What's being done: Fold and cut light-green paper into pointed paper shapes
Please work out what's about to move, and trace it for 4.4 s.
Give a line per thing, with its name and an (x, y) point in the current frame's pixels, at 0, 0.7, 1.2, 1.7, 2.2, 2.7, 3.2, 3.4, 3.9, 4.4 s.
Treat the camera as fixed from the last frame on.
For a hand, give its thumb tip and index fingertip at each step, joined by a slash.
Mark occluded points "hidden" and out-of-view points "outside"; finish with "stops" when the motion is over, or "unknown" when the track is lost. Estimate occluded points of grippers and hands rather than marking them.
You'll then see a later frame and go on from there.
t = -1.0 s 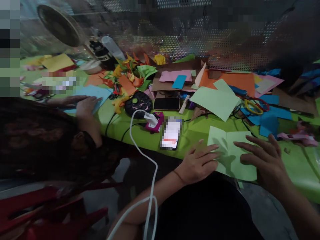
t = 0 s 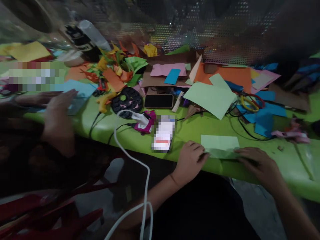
left hand: (210, 154)/(205, 158) (202, 144)/(202, 135) (202, 142)/(203, 138) (202, 141)/(204, 141) (213, 150)/(213, 138) (213, 153)/(213, 139) (213, 156)/(212, 141) (214, 157)/(215, 140) (219, 162)/(219, 146) (224, 172)/(226, 153)
right hand: (240, 159)/(236, 156) (235, 147)/(239, 142) (235, 148)/(231, 146) (234, 148)/(230, 145) (233, 149)/(229, 146) (233, 149)/(230, 146) (233, 149)/(230, 145) (233, 148)/(230, 146) (233, 149)/(229, 145) (234, 150)/(232, 145)

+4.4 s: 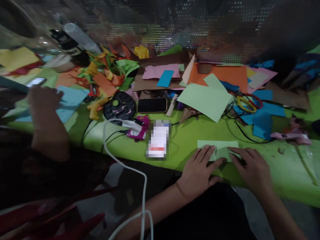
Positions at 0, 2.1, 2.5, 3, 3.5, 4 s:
left hand: (222, 179)/(223, 158) (126, 136)/(114, 128) (129, 125)/(127, 126) (129, 122)/(127, 124) (130, 122)/(128, 123) (127, 125)/(121, 118)
right hand: (231, 154)/(229, 149) (234, 178)/(227, 163) stops

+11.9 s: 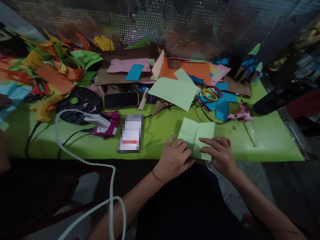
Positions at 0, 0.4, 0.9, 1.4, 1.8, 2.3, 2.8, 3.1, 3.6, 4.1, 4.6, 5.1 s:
small light-green paper square: (197, 138) (197, 142) (197, 143) (195, 134) (193, 135) (198, 136) (196, 134) (194, 133) (195, 134) (194, 135) stops
left hand: (193, 157)/(190, 153) (176, 150)/(187, 141) (179, 153)/(188, 143) (181, 138)/(179, 141) (181, 135)/(180, 132) (182, 137)/(185, 131) (199, 154)/(201, 139) (200, 158)/(201, 138) (191, 156)/(193, 139) (178, 157)/(178, 140) (175, 146)/(179, 134) (183, 142)/(186, 137)
right hand: (211, 150)/(200, 152) (215, 145)/(210, 147) (217, 147)/(210, 143) (211, 139)/(212, 141) (208, 137)/(211, 138) (208, 137)/(212, 139) (208, 136)/(211, 138) (210, 138)/(209, 134) (213, 151)/(207, 142) (212, 144)/(210, 138) (207, 141)/(208, 128) (206, 140)/(202, 138)

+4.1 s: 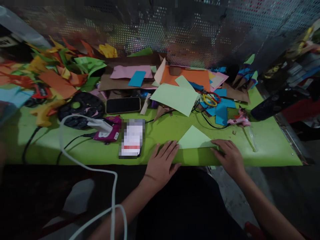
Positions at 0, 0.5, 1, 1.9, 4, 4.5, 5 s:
small light-green paper square: (194, 139) (195, 139) (194, 138) (203, 102) (208, 111) (206, 110) (206, 104)
left hand: (179, 162)/(180, 145) (177, 151)/(181, 139) (184, 147)/(187, 142) (187, 106)/(188, 108) (191, 113)/(195, 109) (190, 112)/(192, 107) (193, 112)/(197, 103)
right hand: (213, 149)/(211, 143) (208, 145)/(209, 133) (207, 145)/(203, 143) (210, 102)/(208, 101) unknown

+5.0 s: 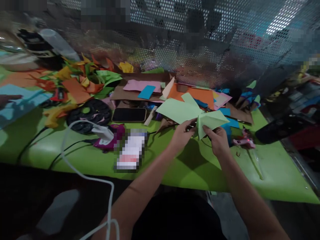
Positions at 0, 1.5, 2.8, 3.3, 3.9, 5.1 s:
small light-green paper square: (210, 122) (208, 131) (204, 126) (205, 127) (207, 125) (210, 125)
left hand: (196, 128)/(201, 119) (193, 127)/(197, 126) (192, 127)/(195, 122) (188, 126)/(192, 123) (192, 126)/(195, 123) (196, 128)/(199, 125)
right hand: (203, 126)/(202, 124) (204, 132)/(203, 129) (195, 133)/(197, 133) (199, 129)/(198, 129) (196, 131)/(197, 126) (201, 126)/(201, 121)

